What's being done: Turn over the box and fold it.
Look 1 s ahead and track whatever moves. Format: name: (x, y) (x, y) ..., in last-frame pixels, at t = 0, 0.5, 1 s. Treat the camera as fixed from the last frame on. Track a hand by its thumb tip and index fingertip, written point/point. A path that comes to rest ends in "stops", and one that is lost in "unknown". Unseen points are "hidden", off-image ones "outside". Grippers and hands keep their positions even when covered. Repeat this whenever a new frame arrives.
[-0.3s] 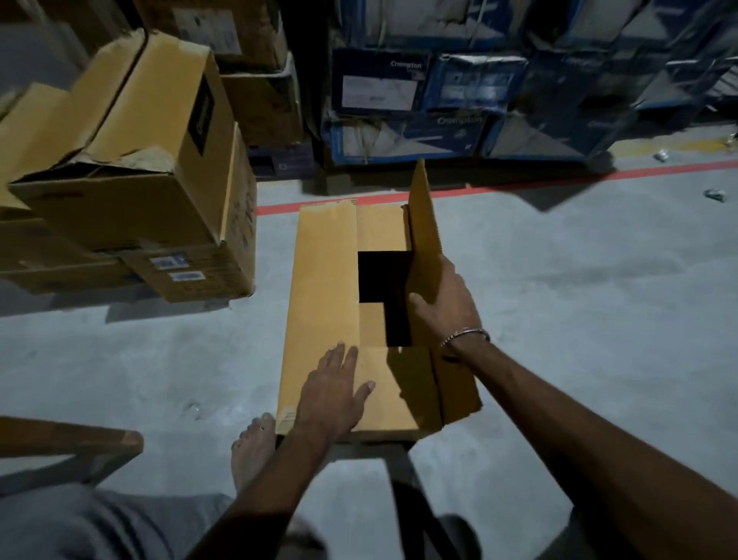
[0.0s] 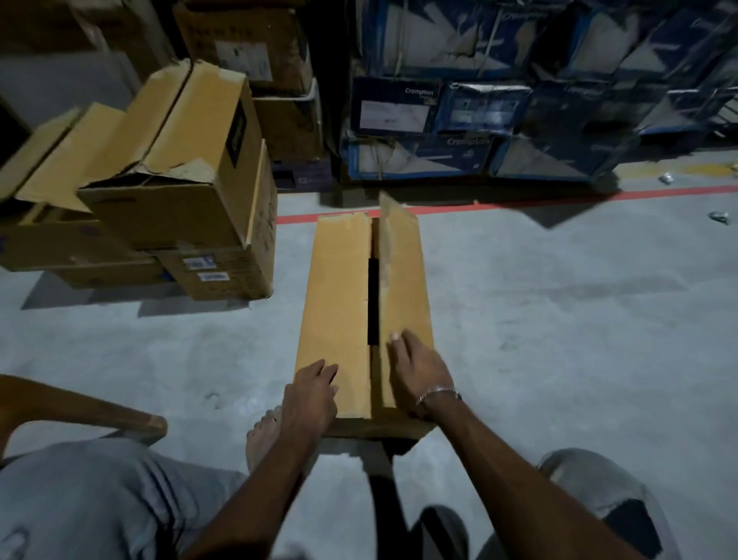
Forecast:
brown cardboard box: (367, 323) (363, 317) (320, 236)
left hand: (335, 386)/(332, 364) (329, 379)/(302, 390) (292, 269)/(270, 281)
right hand: (396, 336)/(403, 336) (386, 370)/(420, 368) (349, 264)/(380, 249)

